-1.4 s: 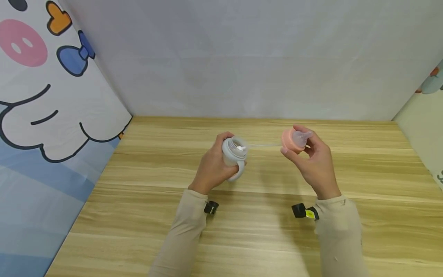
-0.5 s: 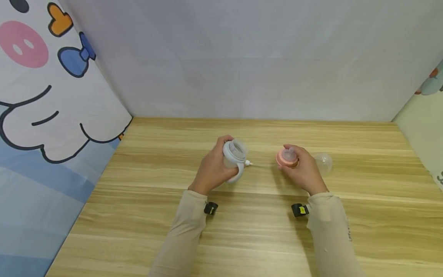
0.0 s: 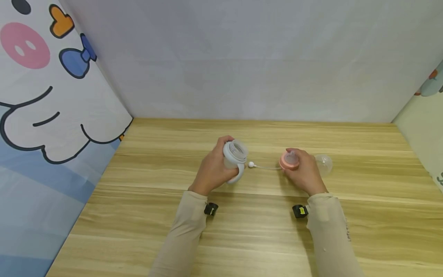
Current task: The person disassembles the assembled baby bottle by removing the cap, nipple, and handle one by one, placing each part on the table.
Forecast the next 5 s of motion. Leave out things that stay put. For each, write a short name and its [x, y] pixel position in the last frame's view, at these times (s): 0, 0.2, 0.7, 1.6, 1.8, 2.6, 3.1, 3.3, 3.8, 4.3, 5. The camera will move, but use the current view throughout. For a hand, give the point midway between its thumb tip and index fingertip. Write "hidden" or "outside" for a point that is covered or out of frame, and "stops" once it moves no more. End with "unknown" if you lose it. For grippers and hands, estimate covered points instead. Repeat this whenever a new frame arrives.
white bottle handle ring: [235, 158] [235, 159] [236, 159] [236, 158] [235, 159] [239, 161] [237, 161] [237, 159] [240, 160] [241, 159] [245, 156]
right hand: [280, 159] [280, 159] [281, 162] [283, 156] [284, 153] [266, 143] [242, 143] [233, 146] [233, 149] [233, 149] [237, 147]

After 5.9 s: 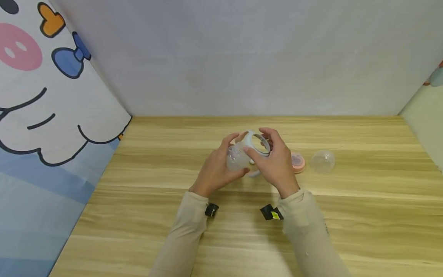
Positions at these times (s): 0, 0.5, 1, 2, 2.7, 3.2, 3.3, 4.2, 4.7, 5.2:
translucent baby bottle body: [237, 157] [236, 155] [235, 154] [235, 154] [235, 154] [235, 154] [235, 154] [231, 150] [230, 145] hidden
white bottle handle ring: [257, 147] [266, 145] [266, 147] [264, 154] [262, 158] stops
left hand: [239, 152] [236, 154] [236, 153] [235, 153] [236, 153] [236, 153] [236, 153] [233, 147] [232, 138] unknown
right hand: [248, 139] [257, 138] [257, 140] [258, 145] [258, 148] [258, 149] [259, 149] [261, 147] [270, 138] unknown

